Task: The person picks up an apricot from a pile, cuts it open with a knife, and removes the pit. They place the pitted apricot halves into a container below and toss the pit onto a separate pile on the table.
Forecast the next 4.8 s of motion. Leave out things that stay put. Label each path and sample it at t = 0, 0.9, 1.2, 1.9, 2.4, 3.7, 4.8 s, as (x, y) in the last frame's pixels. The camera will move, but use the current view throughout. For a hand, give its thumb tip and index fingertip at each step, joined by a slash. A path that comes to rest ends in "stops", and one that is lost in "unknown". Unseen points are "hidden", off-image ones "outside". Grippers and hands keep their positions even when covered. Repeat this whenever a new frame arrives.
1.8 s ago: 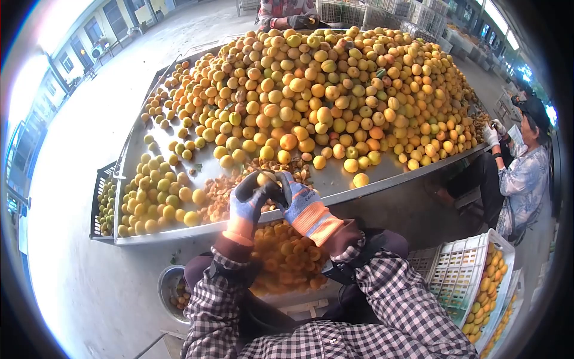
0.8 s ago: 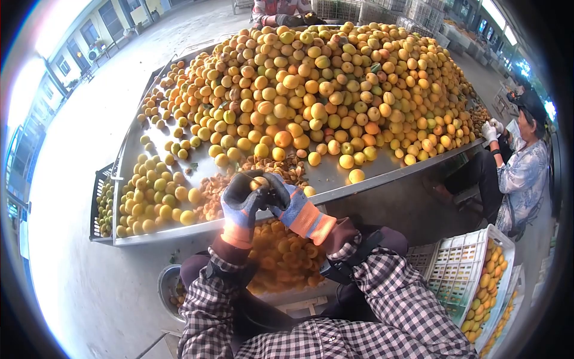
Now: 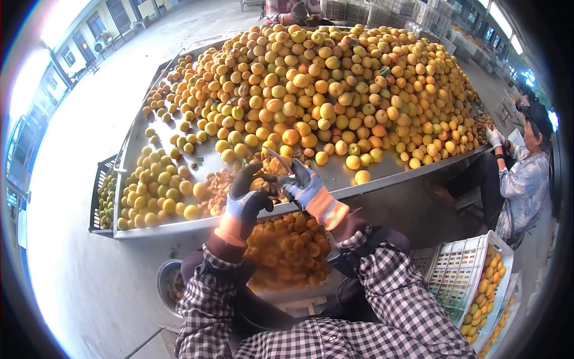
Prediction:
curved pitting knife: (287, 171) (344, 148) (328, 158) (327, 143) (328, 152) (312, 169) (300, 164)
yellow apricot: (259, 185) (295, 199) (290, 199) (290, 199) (295, 196) hidden hidden
small yellow apricot: hidden hidden hidden hidden hidden (316, 190) (274, 177)
left hand: (264, 193)/(262, 165) (305, 206)/(302, 186) (302, 206)/(298, 187) (301, 204)/(298, 190) (297, 204)/(297, 186) (300, 226)/(307, 214) (272, 176)/(274, 171)
right hand: (277, 180)/(276, 163) (328, 144)/(315, 139) (309, 159)/(300, 151) (320, 138)/(306, 138) (323, 140)/(314, 145) (318, 188)/(319, 172) (290, 178)/(288, 172)

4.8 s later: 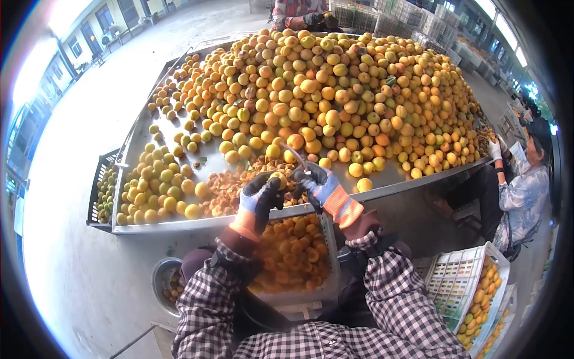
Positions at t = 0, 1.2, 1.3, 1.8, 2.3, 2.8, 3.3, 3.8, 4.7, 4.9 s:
curved pitting knife: (305, 169) (284, 186) (286, 185) (280, 189) (280, 185) (285, 183) (293, 179) (301, 174) (311, 172) (298, 180)
small yellow apricot: (278, 180) (270, 177) (270, 176) (265, 178) (271, 177) (277, 176) (272, 177) (274, 179) (283, 185) (278, 184)
left hand: (276, 180)/(279, 175) (276, 189)/(275, 168) (274, 185)/(273, 167) (265, 177)/(268, 167) (271, 176)/(280, 175) (270, 175)/(285, 176) (276, 178)/(279, 177) (274, 179)/(281, 171) (287, 190)/(286, 174) (285, 188)/(286, 175)
right hand: (294, 182)/(293, 176) (279, 200)/(276, 189) (283, 198)/(282, 185) (277, 205)/(277, 190) (273, 202)/(276, 184) (276, 195)/(287, 178) (275, 199)/(273, 169) (291, 181)/(287, 162) (292, 181)/(294, 169) (286, 184)/(290, 175)

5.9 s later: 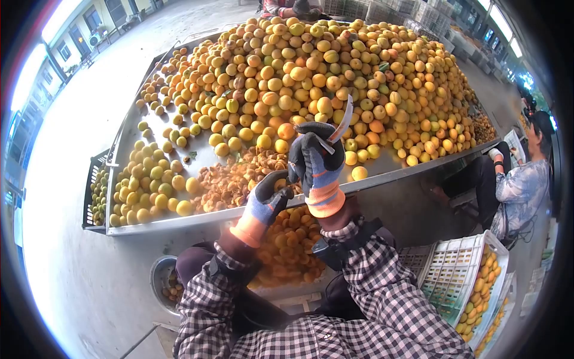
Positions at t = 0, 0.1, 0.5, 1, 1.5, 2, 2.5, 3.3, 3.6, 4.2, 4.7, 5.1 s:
curved pitting knife: (330, 141) (330, 140) (328, 138) (328, 144) (358, 142) (330, 150) (298, 162) (281, 177) (277, 180) stops
large yellow apricot: (359, 173) (359, 173) (359, 173) (359, 173) (351, 158) (307, 158) (271, 169) (261, 170) (260, 172) (262, 175) stops
left hand: (289, 190)/(289, 174) (291, 192)/(291, 175) (286, 188)/(285, 176) (286, 183)/(284, 173) (274, 192)/(277, 187) (292, 197)/(288, 176) (278, 183)/(265, 161) (270, 182)/(258, 156) (270, 184)/(261, 160) (268, 181)/(267, 163) (276, 191)/(272, 165) (273, 187)/(271, 164)
right hand: (308, 135)/(301, 127) (310, 136)/(304, 128) (317, 128)/(309, 132) (316, 131)/(312, 137) (352, 159)/(363, 147) (313, 154)/(312, 150) (279, 172)/(277, 160) (283, 193)/(279, 179) (275, 196)/(272, 179) (278, 197)/(275, 185) stops

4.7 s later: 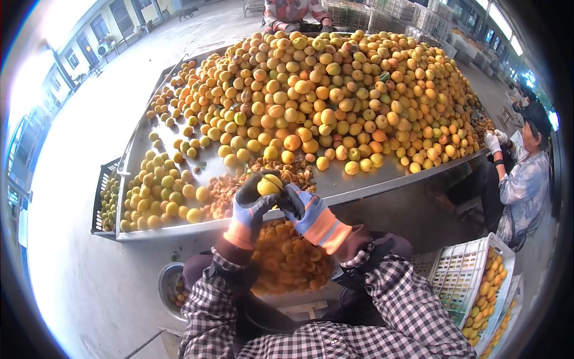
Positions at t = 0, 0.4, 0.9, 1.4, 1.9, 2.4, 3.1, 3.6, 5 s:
large yellow apricot: (270, 186) (271, 184) (277, 182) (272, 182) (275, 182) (272, 182) (274, 180) (270, 178) (281, 180)
left hand: (280, 198)/(277, 174) (278, 194)/(276, 174) (281, 193)/(281, 171) (271, 189)/(274, 171) (280, 192)/(278, 171) (276, 190)/(273, 168) (259, 172)/(286, 180) (265, 175)/(274, 174) (287, 188)/(282, 169)
right hand: (286, 208)/(282, 193) (285, 204)/(283, 192) (287, 203)/(283, 190) (280, 202)/(279, 190) (284, 204)/(284, 193) (277, 203)/(280, 192) (273, 205)/(275, 193) (274, 203)/(278, 192) (280, 195)/(283, 160)

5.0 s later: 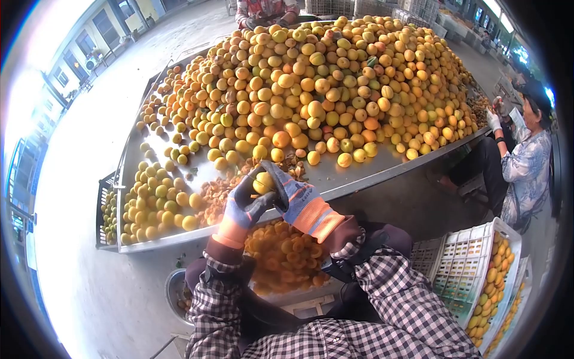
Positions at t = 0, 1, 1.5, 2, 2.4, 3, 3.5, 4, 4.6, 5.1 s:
curved pitting knife: (272, 190) hidden hidden hidden hidden (317, 160) (315, 156) (318, 159) (306, 158) (309, 148)
large yellow apricot: (264, 183) (258, 200) (256, 208) (256, 211) (261, 203) (260, 203) (276, 209) stops
left hand: (272, 190)/(267, 170) (267, 207)/(265, 189) (266, 218)/(263, 197) (262, 222)/(262, 201) (259, 219)/(258, 193) (271, 211)/(268, 188) (286, 213)/(285, 194) (288, 213)/(287, 195) (293, 217)/(289, 200) (293, 212)/(289, 199)
right hand: (268, 197)/(268, 160) (263, 218)/(256, 183) (265, 223)/(254, 194) (264, 225)/(252, 198) (273, 210)/(262, 182) (294, 162)/(289, 159) (296, 149)/(287, 147) (300, 153)/(287, 150) (290, 153)/(279, 153) (296, 141)/(288, 143)

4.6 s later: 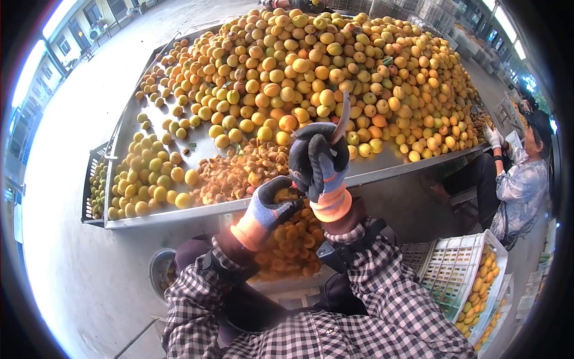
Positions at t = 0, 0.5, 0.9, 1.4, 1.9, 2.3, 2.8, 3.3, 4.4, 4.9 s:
curved pitting knife: (332, 142) (330, 133) (326, 135) (326, 139) (324, 144) (352, 126) (341, 134) (322, 144) (328, 147) (328, 152)
large yellow apricot: (285, 196) (284, 192) (287, 192) (290, 192) (291, 189) (284, 178) (285, 180) (282, 181) (290, 183) (293, 183)
left hand: (301, 204)/(298, 185) (299, 198)/(296, 184) (299, 202)/(296, 185) (296, 199)/(291, 185) (295, 196)/(293, 180) (290, 188)/(292, 167) (297, 191)/(294, 171) (296, 186)/(290, 166) (297, 190)/(299, 169) (299, 194)/(305, 169)
right hand: (317, 134)/(303, 134) (318, 124)/(308, 125) (313, 125)/(308, 128) (313, 128)/(312, 133) (317, 129)/(312, 138) (343, 113)/(337, 111) (322, 123)/(319, 119) (294, 143)/(294, 134) (326, 131)/(319, 138) (322, 135)/(317, 140)

